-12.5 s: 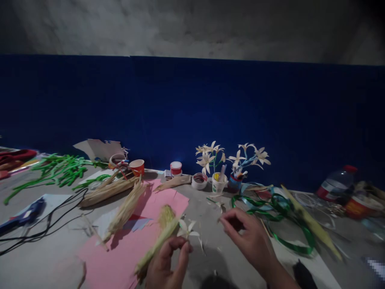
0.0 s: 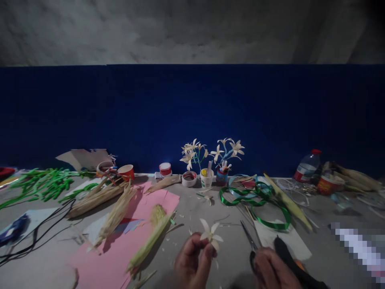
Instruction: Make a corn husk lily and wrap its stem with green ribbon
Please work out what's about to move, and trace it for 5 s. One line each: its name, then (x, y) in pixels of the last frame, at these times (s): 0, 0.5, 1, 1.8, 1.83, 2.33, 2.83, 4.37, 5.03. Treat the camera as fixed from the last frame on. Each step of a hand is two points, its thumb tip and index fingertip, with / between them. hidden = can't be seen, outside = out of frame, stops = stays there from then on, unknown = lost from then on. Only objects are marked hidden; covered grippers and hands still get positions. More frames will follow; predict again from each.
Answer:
corn husk lily flower: (210, 235) (182, 225) (106, 206) (133, 191) (128, 191) (204, 220) (218, 224) (218, 238) (220, 240)
left hand: (209, 244)/(209, 250) (179, 230)/(179, 228) (116, 211)/(114, 213) (141, 195)/(142, 195) (136, 194)/(136, 194) (206, 230)/(203, 236) (214, 233)/(212, 230) (215, 244)/(215, 247) unknown

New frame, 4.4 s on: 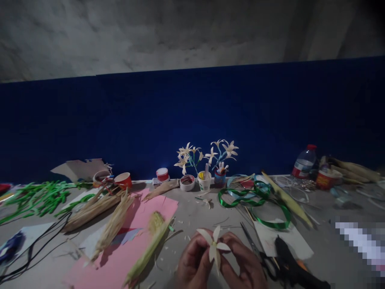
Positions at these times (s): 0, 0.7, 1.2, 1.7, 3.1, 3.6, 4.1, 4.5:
corn husk lily flower: (214, 244) (215, 246) (217, 248) (220, 250) (219, 250) (220, 251) stops
right hand: (221, 253)/(219, 257) (224, 254)/(229, 244) (228, 257)/(218, 259) (231, 258)/(221, 260) (235, 254)/(228, 262) (230, 254)/(225, 265) (233, 256)/(224, 265) (230, 259)/(222, 266)

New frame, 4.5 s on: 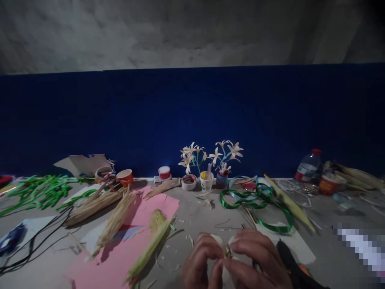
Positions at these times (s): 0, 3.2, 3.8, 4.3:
corn husk lily flower: (227, 254) (221, 239) (231, 245) (234, 243)
left hand: (219, 261)/(223, 267) (220, 246)/(219, 248) (231, 255)/(231, 259) (235, 257)/(233, 260)

